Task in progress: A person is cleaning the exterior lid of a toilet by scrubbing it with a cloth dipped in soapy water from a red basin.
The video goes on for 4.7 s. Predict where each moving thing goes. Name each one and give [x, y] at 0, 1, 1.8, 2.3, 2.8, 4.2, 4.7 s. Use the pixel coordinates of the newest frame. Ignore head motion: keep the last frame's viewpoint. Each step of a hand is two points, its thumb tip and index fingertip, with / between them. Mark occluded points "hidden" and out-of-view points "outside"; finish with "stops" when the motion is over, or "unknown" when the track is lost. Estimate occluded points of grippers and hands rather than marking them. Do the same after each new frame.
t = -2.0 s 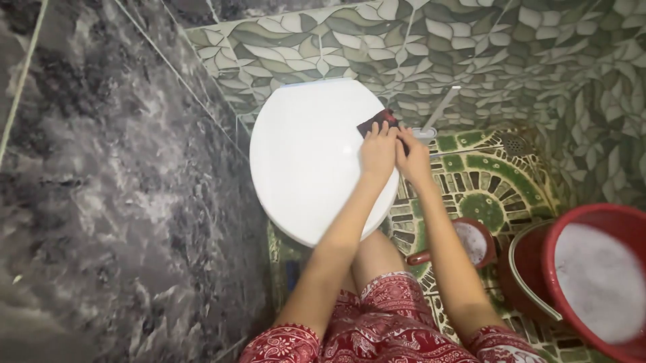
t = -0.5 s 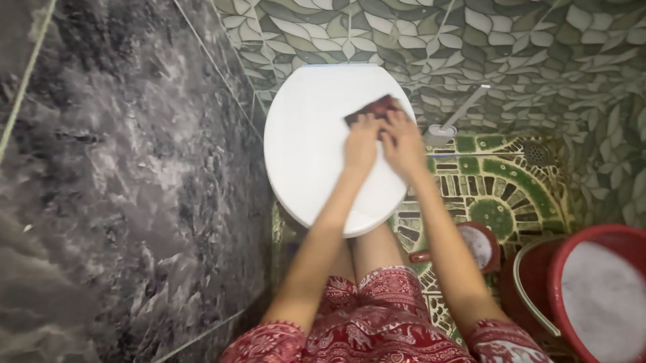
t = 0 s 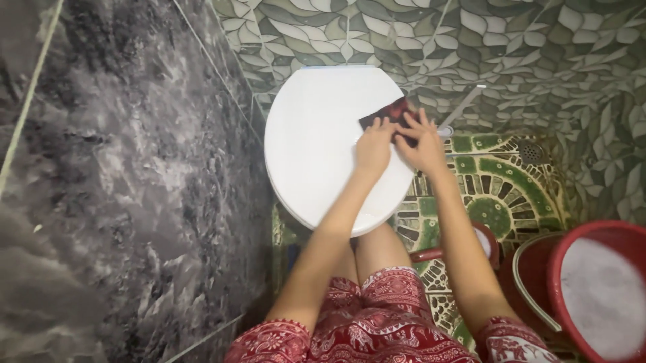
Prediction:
dark red patterned cloth: [392, 120] [326, 123] [365, 123] [277, 139] [341, 127] [285, 146] [396, 130]
left hand: [384, 135]/[396, 132] [316, 143]/[326, 132] [356, 139]/[365, 128] [260, 162]/[263, 148] [333, 142]/[344, 135] [273, 166]/[278, 156] [386, 147]/[399, 143]
right hand: [397, 137]/[395, 125] [332, 140]/[325, 125] [371, 141]/[364, 124] [272, 154]/[263, 140] [347, 143]/[340, 128] [285, 162]/[277, 147] [401, 150]/[396, 134]

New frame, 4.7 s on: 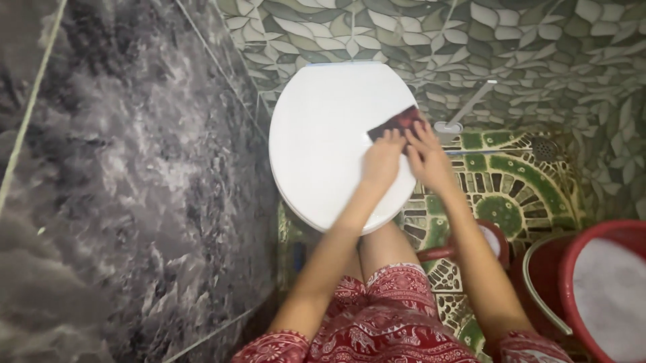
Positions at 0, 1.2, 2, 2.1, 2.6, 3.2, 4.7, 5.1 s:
dark red patterned cloth: [400, 129] [303, 150] [402, 137] [402, 139] [387, 152] [302, 212] [296, 212] [321, 208]
left hand: [390, 147]/[403, 142] [293, 170]/[299, 157] [393, 155]/[403, 148] [393, 154]/[404, 147] [385, 167]/[384, 160] [287, 225]/[290, 215] [280, 227]/[279, 214] [311, 222]/[311, 207]
right hand: [405, 150]/[400, 133] [304, 167]/[298, 151] [409, 158]/[405, 140] [409, 157]/[405, 139] [398, 167]/[389, 152] [297, 224]/[291, 205] [290, 225]/[280, 209] [323, 224]/[313, 207]

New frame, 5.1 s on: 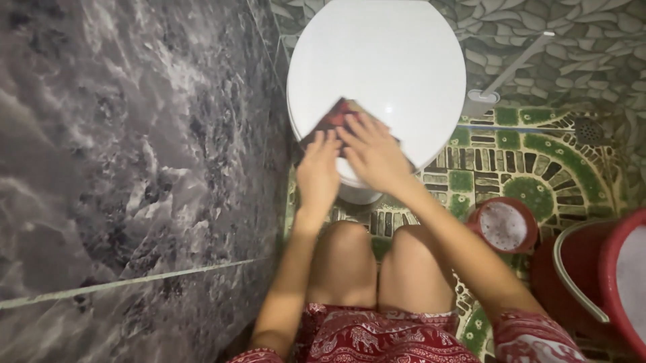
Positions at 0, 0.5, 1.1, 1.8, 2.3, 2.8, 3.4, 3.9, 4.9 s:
dark red patterned cloth: [345, 133] [438, 125] [321, 135] [415, 123] [412, 121] [321, 133] [413, 119] [420, 118] [375, 125]
left hand: [332, 149]/[334, 133] [428, 150]/[435, 141] [302, 151]/[303, 137] [403, 143]/[409, 136] [400, 146]/[412, 135] [302, 151]/[304, 142] [403, 142]/[411, 131] [412, 144]/[423, 130] [362, 146]/[365, 124]
right hand: [346, 152]/[336, 132] [447, 144]/[440, 122] [311, 151]/[302, 130] [414, 146]/[408, 122] [416, 141]/[408, 120] [309, 148]/[302, 126] [412, 144]/[407, 121] [424, 139]/[417, 118] [373, 147]/[367, 124]

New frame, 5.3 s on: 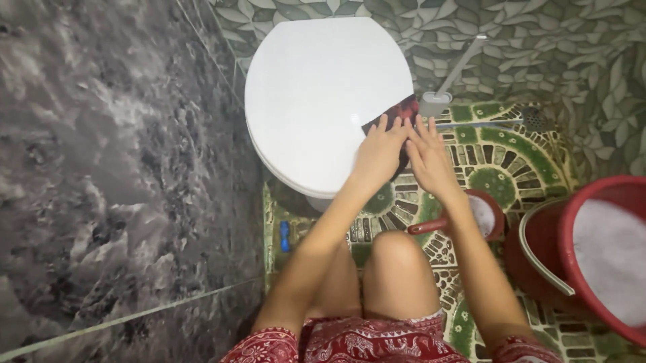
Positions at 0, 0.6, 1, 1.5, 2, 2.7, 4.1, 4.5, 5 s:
dark red patterned cloth: [399, 126] [300, 150] [276, 154] [365, 129] [384, 127] [287, 158] [278, 25] [256, 81] [312, 166]
left hand: [391, 147]/[405, 131] [289, 170]/[285, 148] [261, 175]/[263, 167] [355, 150]/[358, 133] [375, 156]/[382, 137] [274, 182]/[267, 159] [265, 36]/[267, 36] [251, 100]/[247, 82] [305, 198]/[309, 190]
right hand: [407, 146]/[402, 122] [296, 165]/[283, 145] [266, 169]/[257, 147] [365, 149]/[357, 126] [387, 146]/[380, 124] [281, 175]/[268, 153] [268, 24]/[262, 12] [255, 91]/[240, 76] [310, 187]/[287, 171]

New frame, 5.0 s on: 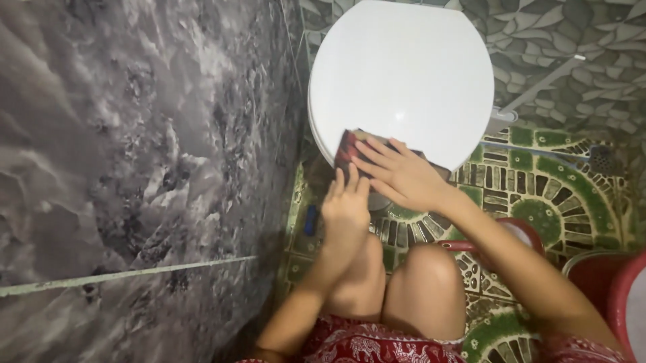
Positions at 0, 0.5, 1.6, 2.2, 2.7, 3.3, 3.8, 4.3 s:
dark red patterned cloth: [373, 161] [343, 120] [361, 16] [353, 145] [341, 109] [399, 12] [359, 31] [356, 147]
left hand: [357, 192]/[362, 185] [333, 142]/[333, 133] [353, 25]/[354, 21] [333, 165]/[335, 153] [329, 128]/[334, 114] [388, 16]/[391, 3] [352, 43]/[352, 41] [340, 166]/[344, 157]
right hand: [369, 184]/[349, 161] [341, 134]/[322, 116] [362, 19]/[354, 4] [347, 159]/[328, 137] [338, 125]/[322, 102] [393, 8]/outside [361, 35]/[352, 19] [349, 164]/[331, 141]

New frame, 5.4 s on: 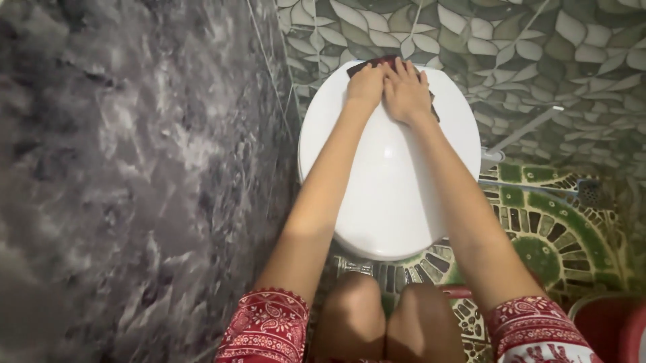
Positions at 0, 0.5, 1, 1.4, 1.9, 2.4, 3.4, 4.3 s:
dark red patterned cloth: [390, 80] [342, 104] [348, 234] [339, 212] [364, 85] [373, 77] [339, 212] [382, 72]
left hand: [381, 74]/[384, 69] [333, 109]/[334, 110] [335, 250]/[336, 237] [326, 235]/[328, 221] [356, 87]/[362, 82] [367, 80]/[367, 78] [327, 233]/[330, 221] [375, 68]/[380, 65]
right hand: [385, 80]/[382, 63] [343, 112]/[334, 95] [345, 254]/[322, 230] [334, 231]/[313, 212] [358, 95]/[353, 78] [371, 80]/[367, 64] [335, 230]/[315, 207] [377, 73]/[377, 58]

